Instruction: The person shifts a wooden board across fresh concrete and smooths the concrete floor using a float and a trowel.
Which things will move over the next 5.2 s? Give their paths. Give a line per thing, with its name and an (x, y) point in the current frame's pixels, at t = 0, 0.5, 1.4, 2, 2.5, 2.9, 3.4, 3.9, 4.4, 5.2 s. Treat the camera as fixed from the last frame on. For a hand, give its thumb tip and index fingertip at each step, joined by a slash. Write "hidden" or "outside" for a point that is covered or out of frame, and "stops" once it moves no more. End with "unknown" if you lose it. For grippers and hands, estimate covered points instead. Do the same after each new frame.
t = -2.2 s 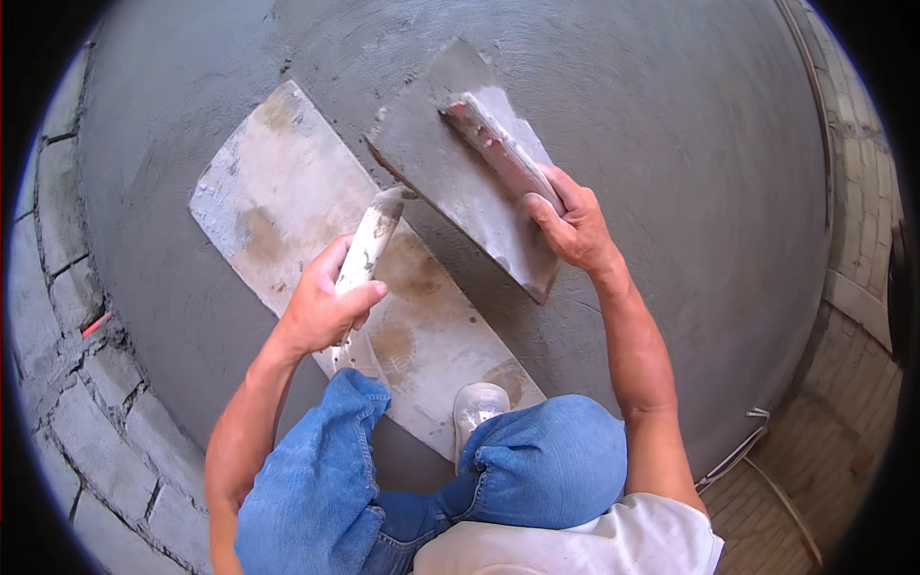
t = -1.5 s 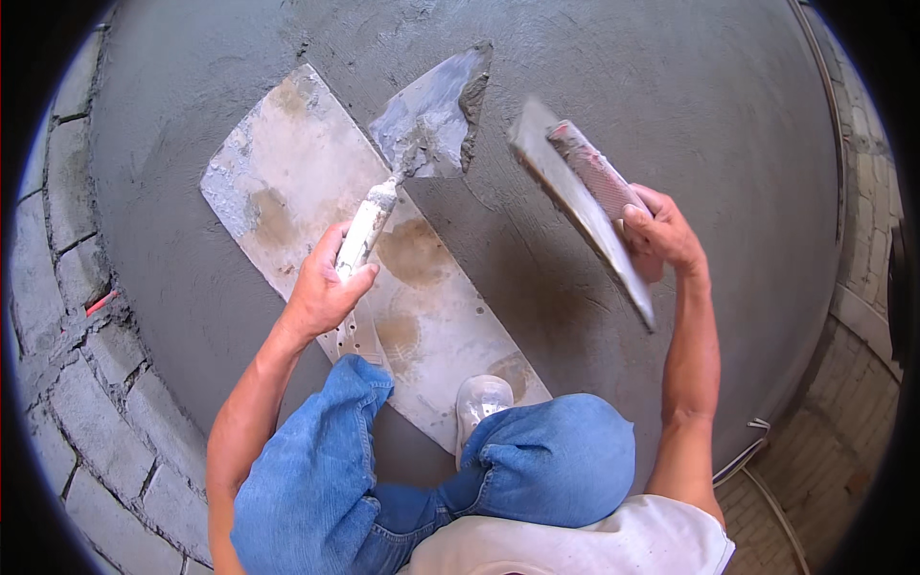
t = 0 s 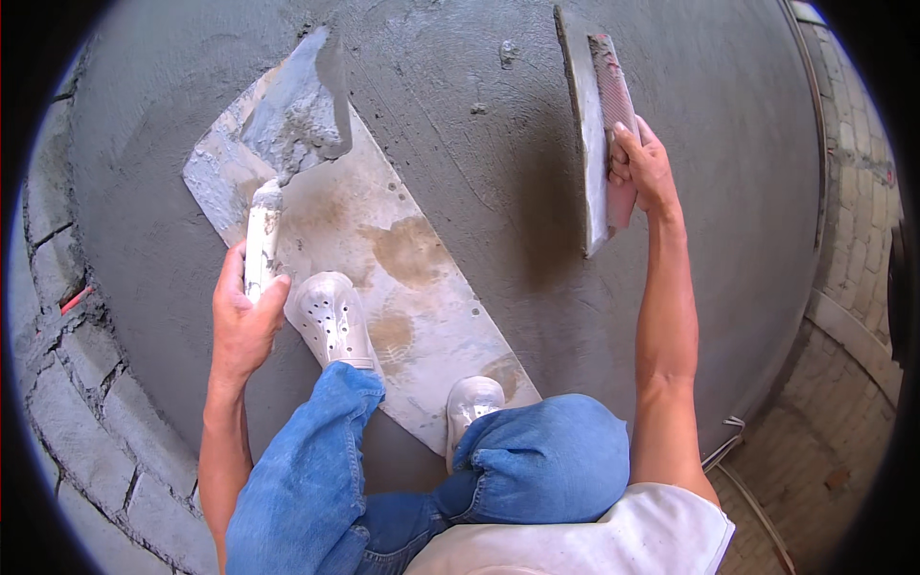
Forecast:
pointed trowel with white handle: (290, 151) (285, 165) (278, 177) (239, 193) (221, 203) (251, 168) (210, 137) (216, 114) (218, 141) (210, 158)
rectangular concrete float: (598, 132) (555, 109) (570, 124) (443, 154) (397, 101) (606, 267) (530, 287) (469, 156) (571, 269) (506, 57)
left hand: (283, 277)/(273, 242) (278, 287)/(268, 259) (273, 297)/(262, 267) (255, 305)/(242, 280) (235, 315)/(223, 294) (253, 279)/(242, 258) (214, 257)/(206, 253) (219, 232)/(215, 223) (229, 240)/(224, 225) (222, 257)/(216, 248)
right hand: (619, 128)/(609, 121) (562, 103)/(566, 97) (581, 111)/(590, 107) (450, 158)/(451, 121) (390, 75)/(400, 63) (614, 281)/(623, 274) (539, 316)/(546, 285) (476, 168)/(474, 140) (572, 290)/(582, 272) (513, 41)/(523, 39)

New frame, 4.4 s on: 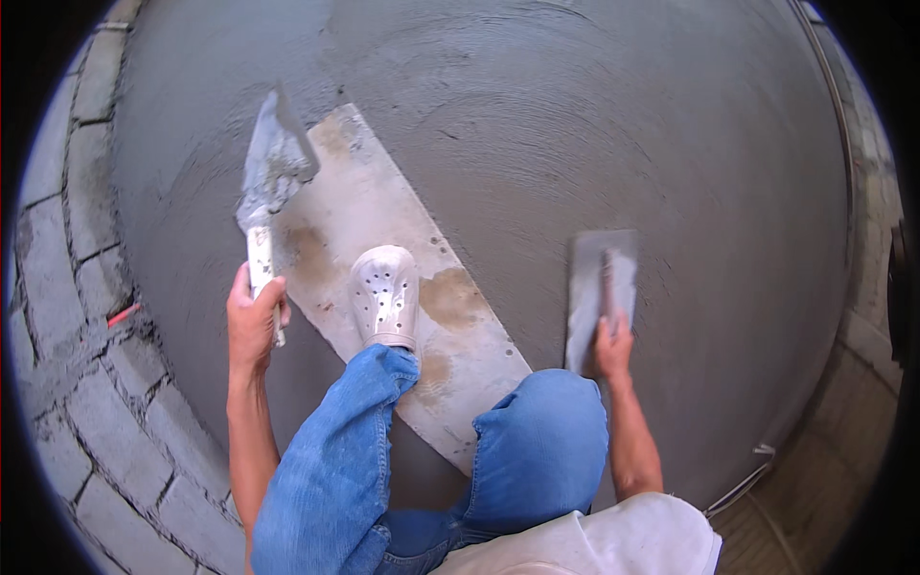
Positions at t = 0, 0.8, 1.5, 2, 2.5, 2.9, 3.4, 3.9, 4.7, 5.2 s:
pointed trowel with white handle: (269, 190) (261, 203) (259, 191) (259, 186) (236, 192) (239, 190) (242, 183) (271, 178) (290, 161) (367, 130)
rectangular concrete float: (602, 302) (526, 100) (646, 158) (548, 209) (656, 114) (486, 63) (624, 158) (562, 261) (577, 286) (663, 339)
left hand: (282, 277)/(276, 263) (274, 291)/(269, 283) (255, 281)/(250, 264) (257, 277)/(253, 260) (226, 281)/(222, 262) (231, 277)/(227, 259) (233, 273)/(229, 255) (261, 278)/(253, 253) (267, 263)/(259, 253) (314, 241)/(303, 237)
right hand: (604, 322)/(614, 304) (531, 84)/(540, 81) (667, 142)/(662, 138) (563, 229)/(566, 206) (682, 98)/(673, 99) (495, 49)/(502, 44) (649, 149)/(639, 152) (576, 278)/(579, 255) (574, 301)/(585, 275) (668, 345)/(662, 345)

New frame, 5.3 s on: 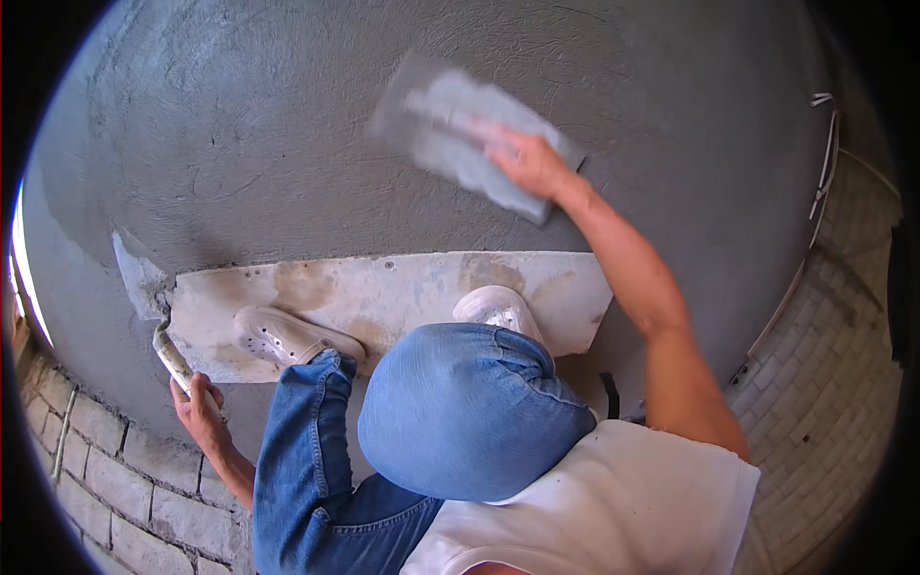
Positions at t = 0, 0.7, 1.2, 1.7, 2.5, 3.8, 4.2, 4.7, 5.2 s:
pointed trowel with white handle: (151, 305) (157, 300) (166, 323) (167, 327) (156, 311) (174, 337) (171, 328) (177, 356) (174, 346)
rectangular concrete float: (474, 139) (566, 120) (547, 119) (535, 126) (546, 144) (620, 103) (445, 180) (496, 92) (553, 97)
left hand: (196, 373)/(196, 372) (200, 373)/(198, 370) (204, 386)/(204, 387) (206, 393)/(200, 385) (191, 385)/(187, 377) (213, 401)/(207, 394) (211, 395)/(204, 385) (218, 407)/(209, 398) (218, 401)/(209, 392)
right hand: (494, 156)/(485, 131) (588, 126)/(587, 115) (569, 126)/(567, 112) (554, 130)/(552, 117) (564, 154)/(544, 128) (625, 94)/(627, 96) (466, 188)/(449, 168) (499, 93)/(507, 90) (561, 95)/(569, 92)

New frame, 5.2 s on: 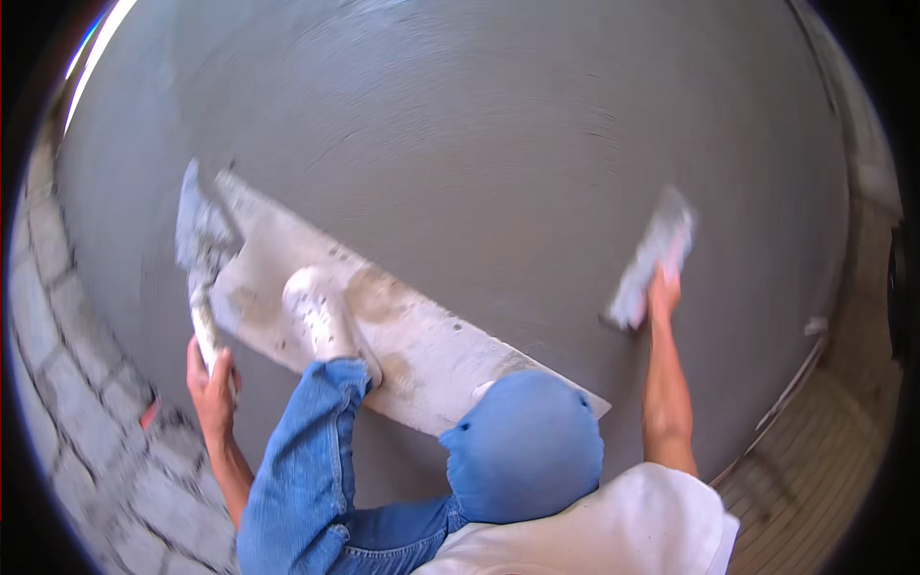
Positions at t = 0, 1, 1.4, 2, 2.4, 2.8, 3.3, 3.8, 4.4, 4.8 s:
pointed trowel with white handle: (203, 259) (205, 289) (193, 289) (204, 318) (209, 317) (201, 305) (200, 292) (200, 284) (160, 216) hidden
rectangular concrete float: (651, 259) (660, 320) (567, 109) (407, 209) (258, 122) (336, 161) (615, 218) (530, 203) (493, 223) hidden
left hand: (228, 351)/(216, 330) (227, 362)/(217, 344) (219, 357)/(210, 341) (234, 383)/(223, 367) (238, 382)/(229, 366) (232, 370)/(223, 353) (228, 356)/(221, 341) (231, 344)/(225, 330) (187, 362)/(188, 307) unknown
right hand: (659, 264)/(663, 262) (671, 311)/(666, 311) (568, 94)/(566, 92) (431, 225)/(416, 192) (245, 116)/(245, 96) (351, 166)/(334, 137) (625, 241)/(630, 228) (550, 228)/(552, 198) (504, 322)/(489, 224) unknown

